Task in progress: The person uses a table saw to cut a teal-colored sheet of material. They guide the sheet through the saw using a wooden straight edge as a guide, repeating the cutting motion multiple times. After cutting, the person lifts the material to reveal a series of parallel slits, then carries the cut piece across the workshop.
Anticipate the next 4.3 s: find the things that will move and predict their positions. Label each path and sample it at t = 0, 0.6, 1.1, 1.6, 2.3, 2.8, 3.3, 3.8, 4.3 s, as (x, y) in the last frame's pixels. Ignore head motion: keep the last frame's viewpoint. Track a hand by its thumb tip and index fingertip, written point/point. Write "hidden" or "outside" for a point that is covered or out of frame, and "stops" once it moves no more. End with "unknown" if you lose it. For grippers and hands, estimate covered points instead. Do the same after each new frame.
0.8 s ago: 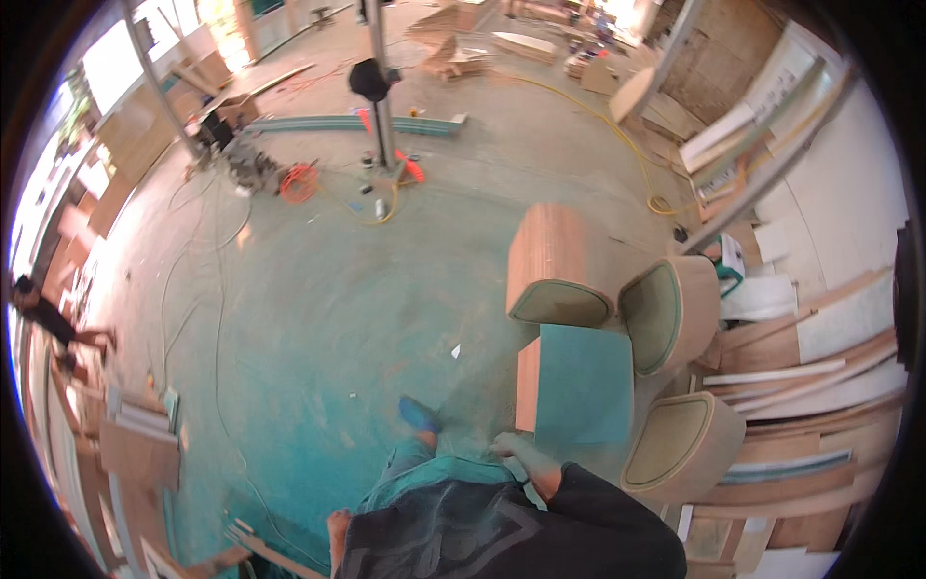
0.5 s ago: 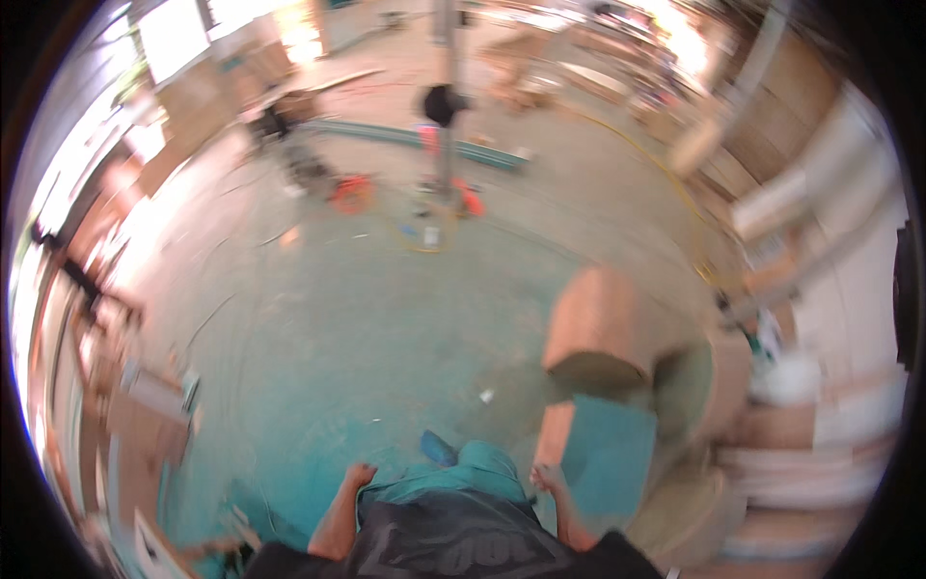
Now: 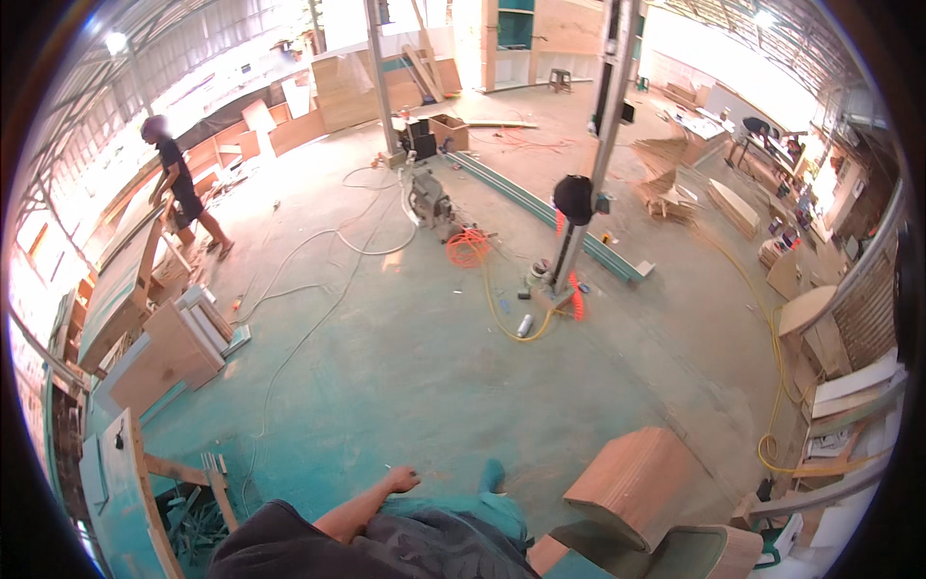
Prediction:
left hand: (422, 479)/(415, 477) (424, 453)/(416, 453) (423, 481)/(412, 483) (473, 395)/(460, 393) (619, 329)/(610, 331) (668, 265)/(659, 267) (657, 244)/(650, 247) (636, 218)/(631, 224) (604, 160)/(599, 166)
right hand: (521, 531)/(514, 536) (587, 473)/(581, 477) (567, 502)/(561, 503) (590, 489)/(585, 493) (709, 401)/(701, 408) (714, 342)/(710, 346) (740, 281)/(737, 285) (684, 214)/(682, 219) (608, 149)/(608, 154)

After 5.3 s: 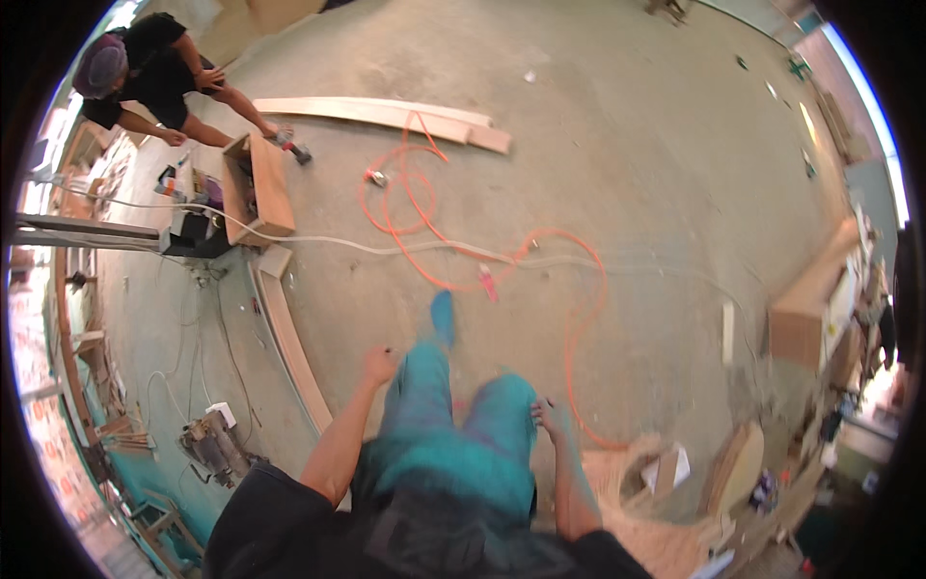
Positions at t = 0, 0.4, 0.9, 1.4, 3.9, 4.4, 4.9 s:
long orange air hose: (451, 285) (451, 285) (447, 282) (448, 165) (745, 155) (824, 166) hidden
left hand: (399, 352)/(394, 352) (452, 294)/(449, 294) (449, 302)/(447, 312) (350, 133)/(352, 135) unknown
right hand: (540, 396)/(535, 401) (484, 279)/(488, 278) (494, 307)/(502, 310) (651, 278)/(647, 283) (674, 259)/(640, 252) (785, 209)/(760, 185) (762, 388)/(758, 386)

